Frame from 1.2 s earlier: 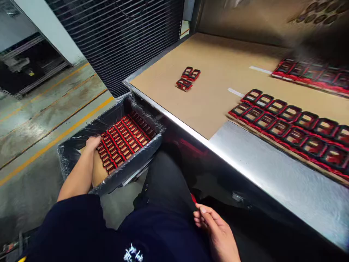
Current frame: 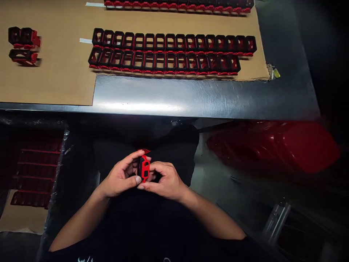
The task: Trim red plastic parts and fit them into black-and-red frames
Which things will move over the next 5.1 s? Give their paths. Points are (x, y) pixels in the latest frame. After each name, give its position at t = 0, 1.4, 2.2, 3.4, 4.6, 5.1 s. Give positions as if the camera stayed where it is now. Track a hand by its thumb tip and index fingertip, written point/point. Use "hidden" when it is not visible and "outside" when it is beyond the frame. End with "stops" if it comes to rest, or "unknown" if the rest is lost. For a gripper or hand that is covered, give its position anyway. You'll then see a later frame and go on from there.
black-and-red plastic frame: (144, 168) (144, 170) (140, 170) (145, 171) (146, 179) (145, 180)
left hand: (141, 178)/(144, 152) (141, 179)/(145, 153) (146, 180)/(136, 152) (148, 180)/(145, 154) (148, 181)/(145, 169) (148, 183)/(144, 170)
right hand: (137, 189)/(143, 176) (147, 162)/(148, 172) (148, 180)/(140, 174) (148, 164)/(142, 165) (147, 174)/(144, 176) (149, 175)/(145, 178)

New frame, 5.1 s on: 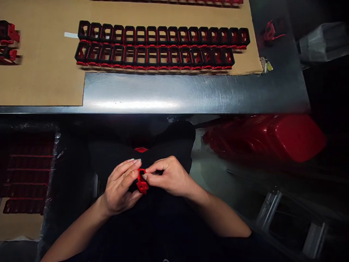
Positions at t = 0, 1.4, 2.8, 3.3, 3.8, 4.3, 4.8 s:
black-and-red plastic frame: (142, 180) (142, 180) (143, 181) (142, 180) (138, 176) (135, 175) (138, 169)
left hand: (145, 184)/(139, 171) (147, 185)/(139, 170) (151, 190)/(139, 163) (149, 191)/(139, 163) (147, 190)/(135, 158) (146, 191)/(132, 158) (131, 186)/(130, 160)
right hand: (145, 176)/(141, 178) (145, 175)/(142, 178) (145, 171)/(141, 171) (143, 164)/(146, 170) (145, 167)/(145, 174) (143, 184)/(137, 182) (144, 174)/(144, 167)

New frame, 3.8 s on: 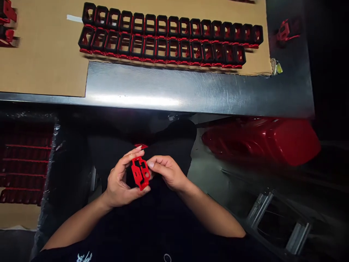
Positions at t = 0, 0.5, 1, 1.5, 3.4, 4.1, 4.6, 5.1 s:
black-and-red plastic frame: (141, 172) (138, 172) (141, 165) hidden hidden hidden hidden hidden
black-and-red plastic frame: (239, 55) (239, 55) (239, 55) hidden (261, 56) (146, 170) (148, 166) (145, 168)
black-and-red plastic frame: (229, 55) (229, 55) (229, 55) hidden (255, 50) (133, 167) (131, 177) (131, 174)
left hand: (149, 187)/(138, 155) (148, 188)/(135, 155) (133, 182)/(132, 157) unknown
right hand: (148, 164)/(147, 171) (146, 181)/(139, 178) (147, 171)/(147, 164) (126, 171)/(124, 164) (238, 76)/(237, 72) (140, 195)/(140, 146) (140, 181)/(142, 148) (142, 187)/(143, 147)

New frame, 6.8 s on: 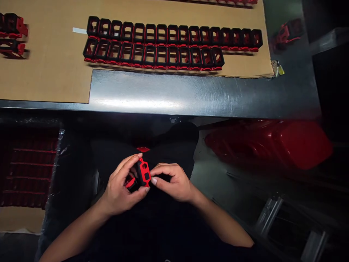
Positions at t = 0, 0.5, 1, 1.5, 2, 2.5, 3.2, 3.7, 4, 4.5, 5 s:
black-and-red plastic frame: (144, 172) (146, 173) (147, 173) (151, 178) (147, 168) (141, 170) (145, 180) stops
left hand: (145, 182)/(141, 155) (146, 180)/(142, 155) (145, 178)/(131, 172) (150, 187)/(134, 165) (148, 180)/(134, 149) (144, 188)/(142, 162) (147, 180)/(140, 177) (146, 180)/(139, 177) (145, 180)/(140, 178) (145, 180)/(138, 175) (145, 180)/(139, 174)
right hand: (151, 179)/(146, 177) (155, 179)/(147, 168) (145, 182)/(145, 170) (154, 179)/(145, 167) (151, 163)/(145, 162) (150, 173)/(142, 173) (149, 177)/(141, 172) (149, 176)/(141, 169) (148, 176)/(141, 169) (149, 179)/(140, 168) (150, 175)/(142, 169)

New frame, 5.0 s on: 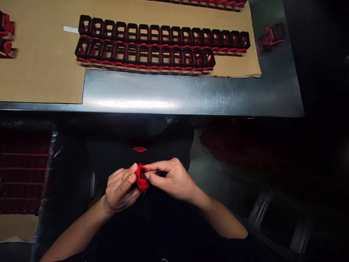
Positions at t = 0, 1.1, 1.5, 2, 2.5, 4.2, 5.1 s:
black-and-red plastic frame: (142, 178) (142, 178) (142, 176) (138, 173) (135, 173) outside hidden
black-and-red plastic frame: hidden hidden (129, 184) (128, 179) (125, 181) hidden (144, 171)
left hand: (142, 180)/(135, 174) (144, 178)/(137, 173) (146, 187)/(132, 164) (146, 190)/(131, 160) (142, 191)/(129, 155) (10, 213)/(7, 219) (136, 176)/(144, 153)
right hand: (147, 175)/(139, 169) (145, 174)/(140, 171) (143, 178)/(137, 166) (143, 172)/(137, 166) (142, 177)/(137, 167) (118, 162)/(124, 163) (137, 187)/(145, 185)

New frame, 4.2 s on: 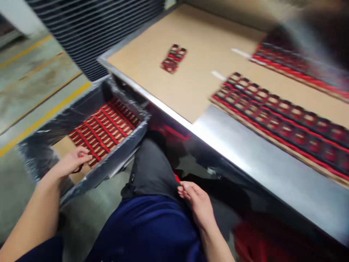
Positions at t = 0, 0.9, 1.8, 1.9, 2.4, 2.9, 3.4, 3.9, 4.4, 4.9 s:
black-and-red plastic frame: hidden (224, 224) (220, 223) (218, 223) (217, 216) (216, 211) (215, 214) (220, 217) (223, 221) (223, 222)
left hand: (98, 151)/(92, 152) (221, 224)/(236, 207) (213, 234)/(227, 205) (206, 231)/(224, 206) (200, 214)/(223, 197) (211, 227)/(222, 191) (209, 223)/(231, 201) (209, 223)/(229, 202) (206, 218)/(240, 223) (215, 234)/(237, 207)
right hand: (183, 183)/(179, 184) (212, 234)/(212, 235) (231, 241)/(217, 222) (248, 232)/(220, 220) (231, 229)/(216, 225) (216, 230)/(208, 221) (213, 227)/(209, 218) (217, 228)/(217, 210) (221, 231)/(219, 211) (226, 224)/(211, 214)

